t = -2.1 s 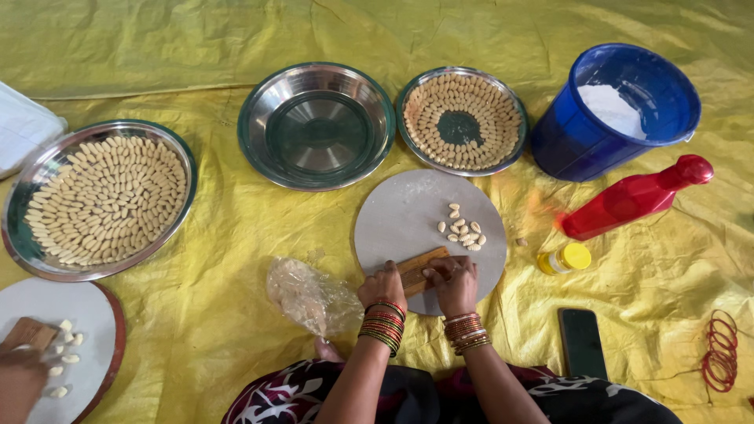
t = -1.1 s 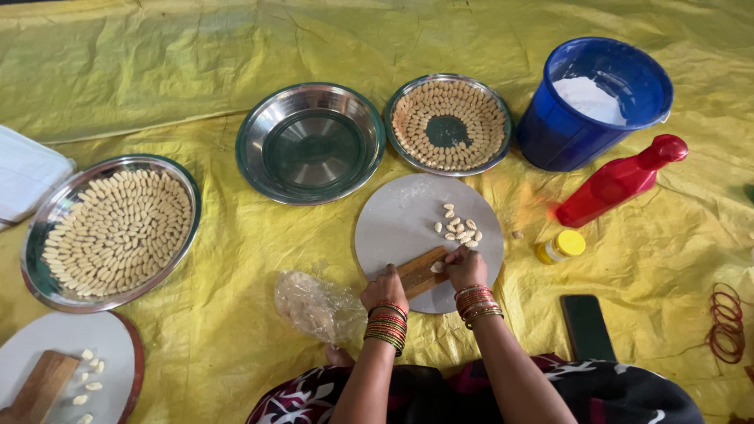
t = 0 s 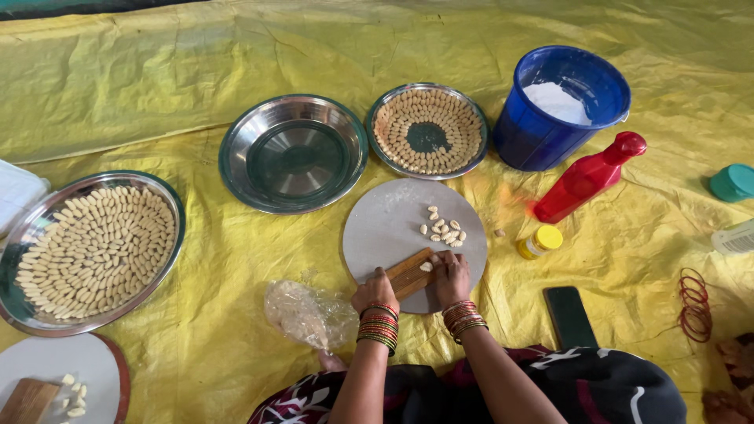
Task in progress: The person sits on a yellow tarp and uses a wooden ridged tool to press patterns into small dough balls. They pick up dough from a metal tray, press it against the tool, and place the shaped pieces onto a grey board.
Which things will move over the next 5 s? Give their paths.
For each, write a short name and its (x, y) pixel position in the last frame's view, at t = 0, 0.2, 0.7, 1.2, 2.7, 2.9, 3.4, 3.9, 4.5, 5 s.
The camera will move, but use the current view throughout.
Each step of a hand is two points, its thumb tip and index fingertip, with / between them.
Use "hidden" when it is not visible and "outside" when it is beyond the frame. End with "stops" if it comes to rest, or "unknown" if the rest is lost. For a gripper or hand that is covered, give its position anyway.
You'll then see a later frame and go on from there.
large dough lump: hidden hidden hidden hidden (405, 296) (405, 298) (404, 294) (391, 288) (375, 281) (384, 302)
small dough piece: (426, 266) (426, 266) (429, 262) (433, 256) (420, 271) (421, 271) (434, 260) (440, 261) stops
left hand: (388, 298)/(377, 276) (388, 299)/(377, 278) (388, 298)/(378, 278) (385, 298)/(375, 275) (411, 267)/(412, 277) (407, 267)/(410, 278) (410, 265)/(410, 255) (387, 287)/(361, 269) (405, 286)/(377, 256) (399, 280)/(393, 283)
right hand: (432, 258)/(437, 253) (425, 269)/(436, 260) (433, 258)/(437, 259) (439, 258)/(438, 258) (423, 271)/(418, 263) (424, 269)/(420, 262) (446, 251)/(436, 257) (441, 262)/(435, 254) (440, 258)/(440, 259) (447, 263)/(441, 254)

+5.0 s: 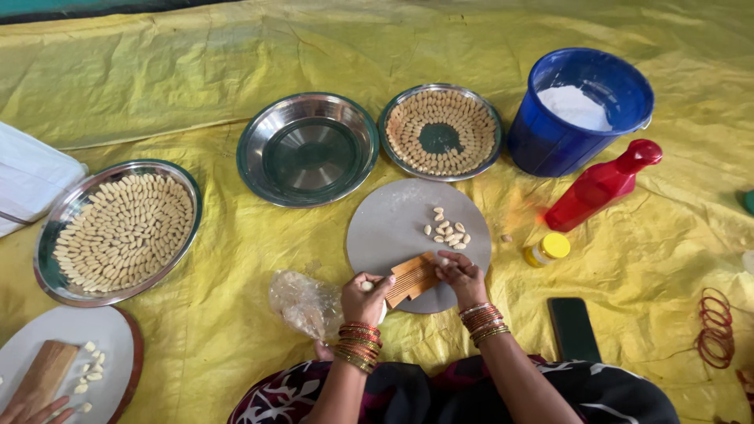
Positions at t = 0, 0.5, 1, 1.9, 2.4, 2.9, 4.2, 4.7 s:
wooden ridged tool: (411, 278) (399, 289) (399, 273) (400, 270) stops
large dough lump: (375, 299) (361, 303) (356, 283) (358, 284) (360, 282) (358, 281) (351, 285) (354, 290)
small dough piece: (444, 261) (420, 274) (407, 274) (418, 270) (424, 271) (414, 265) (429, 271) (473, 241)
left hand: (391, 278)/(385, 281) (377, 289)/(374, 287) (376, 276)/(374, 274) (376, 277)/(375, 274) (378, 276)/(377, 273) (377, 276)/(376, 274) (361, 277)/(358, 283) (354, 267)/(352, 262)
right hand: (445, 265)/(439, 256) (420, 275)/(418, 273) (410, 278)/(408, 271) (421, 274)/(422, 266) (432, 275)/(433, 269) (417, 272)/(426, 267) (431, 274)/(432, 268) (477, 250)/(478, 241)

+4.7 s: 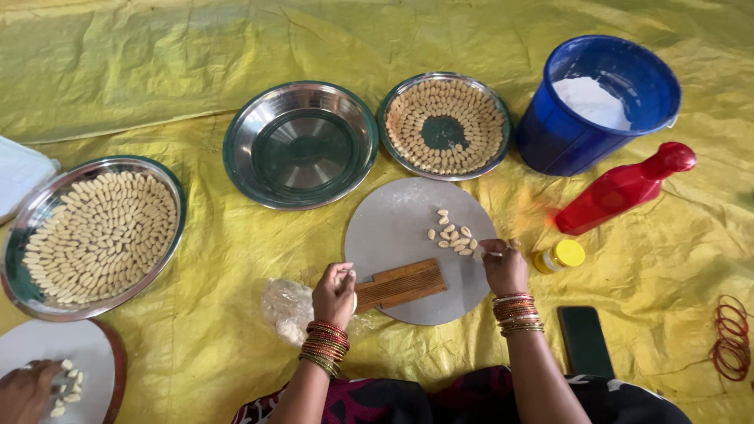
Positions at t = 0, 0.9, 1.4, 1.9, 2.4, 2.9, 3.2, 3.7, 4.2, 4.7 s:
large dough lump: (352, 299) (376, 314) (383, 326) (383, 322) (376, 321) (350, 315) (352, 309) (371, 323) (372, 323) (362, 311)
small dough piece: hidden hidden hidden hidden (440, 263) (446, 262) (452, 261) (428, 275) (399, 293) (426, 267)
left hand: (352, 274)/(350, 269) (370, 272)/(378, 252) (385, 286)/(405, 273) (397, 296)/(401, 268) (384, 290)/(387, 267) (368, 274)/(362, 287) (377, 295)/(363, 273) (386, 285)/(393, 303) (390, 297)/(393, 298) (367, 279)/(367, 278)
right hand: (485, 256)/(485, 247) (390, 314)/(381, 283) (396, 313)/(392, 304) (396, 304)/(392, 298) (446, 266)/(443, 257) (459, 258)/(449, 255) (456, 259)/(451, 257) (402, 293)/(397, 283) (398, 300)/(394, 288) (427, 270)/(425, 260)

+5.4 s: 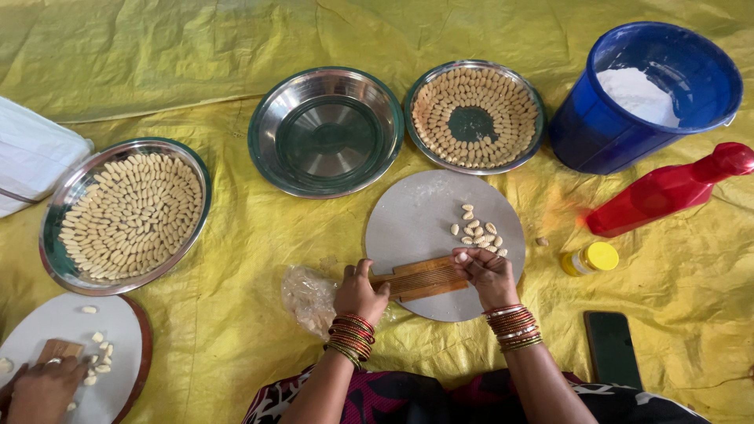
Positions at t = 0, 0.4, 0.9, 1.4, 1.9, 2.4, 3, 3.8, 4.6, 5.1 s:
wooden ridged tool: (422, 279) (421, 280) (415, 284) (393, 288) (398, 289) (403, 293) (406, 291) (425, 287) (425, 268) (425, 268)
large dough lump: hidden hidden hidden hidden hidden hidden hidden hidden (389, 289) (395, 304)
small dough piece: (462, 257) (458, 261) (448, 269) (416, 279) (422, 277) (432, 275) (437, 271) (511, 242) (505, 243) (505, 243)
left hand: (385, 285)/(364, 264) (388, 291)/(364, 267) (401, 273)/(388, 285) (395, 272)/(383, 284) (392, 269)/(379, 284) (393, 270)/(380, 284) (394, 267)/(381, 281) (384, 271)/(375, 277) (389, 258)/(397, 252) (406, 261)/(399, 231)
right hand: (463, 257)/(458, 253) (460, 261)/(456, 258) (450, 272)/(449, 266) (419, 278)/(419, 276) (425, 277)/(426, 271) (436, 275)/(440, 271) (453, 266)/(450, 265) (515, 245)/(515, 238) (470, 262)/(470, 252) (406, 296)/(402, 282)

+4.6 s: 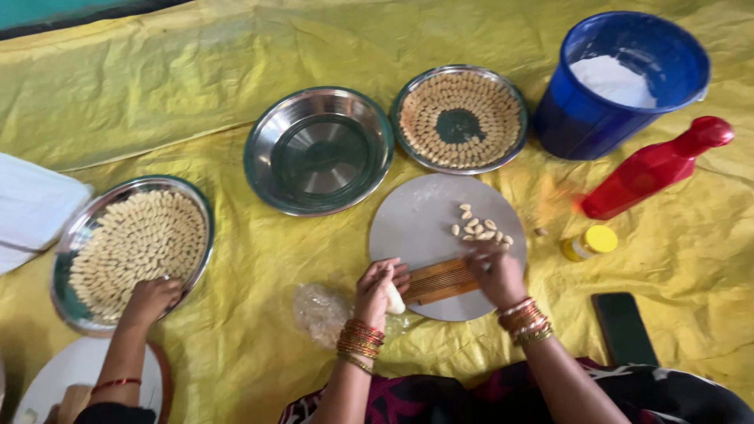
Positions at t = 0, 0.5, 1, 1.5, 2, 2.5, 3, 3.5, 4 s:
wooden ridged tool: (437, 283) (437, 283) (437, 283) (437, 283) (437, 283) (434, 274) (434, 272) (425, 265) (413, 254)
large dough lump: (394, 298) (401, 312) (406, 311) (400, 309) (379, 309) (370, 290) (371, 300) (372, 311) (365, 289)
small dough piece: hidden hidden hidden (431, 261) (441, 252) (459, 248) (456, 252) (452, 254) (442, 259)
left hand: (390, 267)/(396, 260) (407, 267)/(397, 240) (416, 281)/(407, 250) (404, 277)/(389, 246) (389, 271)/(385, 282) (384, 284)/(374, 279) (392, 297)/(366, 279) (393, 279)/(381, 293) (389, 275)/(379, 288)
right hand: (469, 261)/(468, 252) (411, 302)/(405, 289) (419, 290)/(412, 286) (429, 266)/(429, 261) (454, 255)/(445, 251) (461, 247)/(455, 250) (455, 250)/(448, 247) (458, 249)/(444, 246) (442, 260)/(437, 254)

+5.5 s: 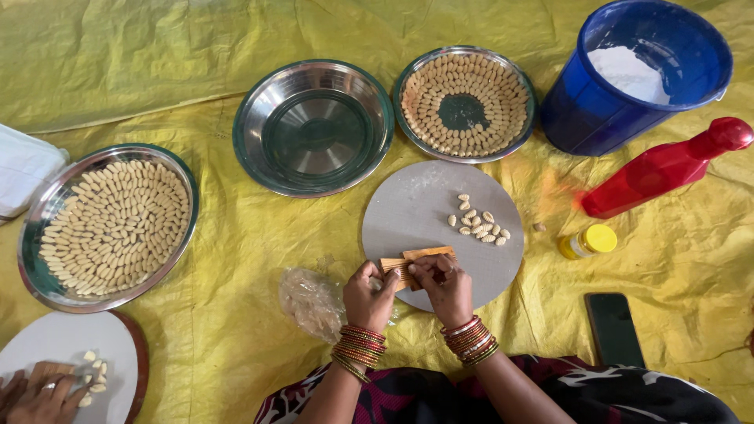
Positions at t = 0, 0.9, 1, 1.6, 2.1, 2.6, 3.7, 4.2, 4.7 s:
wooden ridged tool: (416, 266) (415, 268) (416, 268) (417, 267) (416, 267) (414, 266) (433, 265) stops
large dough lump: (375, 285) (373, 284) (373, 284) (373, 282) (370, 280) (365, 279) (376, 295) (395, 304) (403, 310)
small dough piece: (412, 269) (425, 266) (426, 266) (430, 265) (429, 265) (433, 266) (510, 243) (502, 249) (502, 249)
left hand: (396, 270)/(385, 285) (394, 268)/(384, 283) (394, 268)/(383, 283) (392, 269)/(382, 283) (392, 267)/(381, 281) (386, 265)/(376, 279) (387, 259)/(388, 264) (393, 259)/(400, 252) (409, 274)/(412, 258)
right hand: (414, 269)/(418, 267) (427, 265)/(435, 258) (429, 265)/(436, 257) (436, 264)/(446, 258) (441, 257)/(442, 255) (441, 262)/(440, 257) (500, 246)/(501, 234) (398, 303)/(392, 273) (415, 293)/(411, 284)

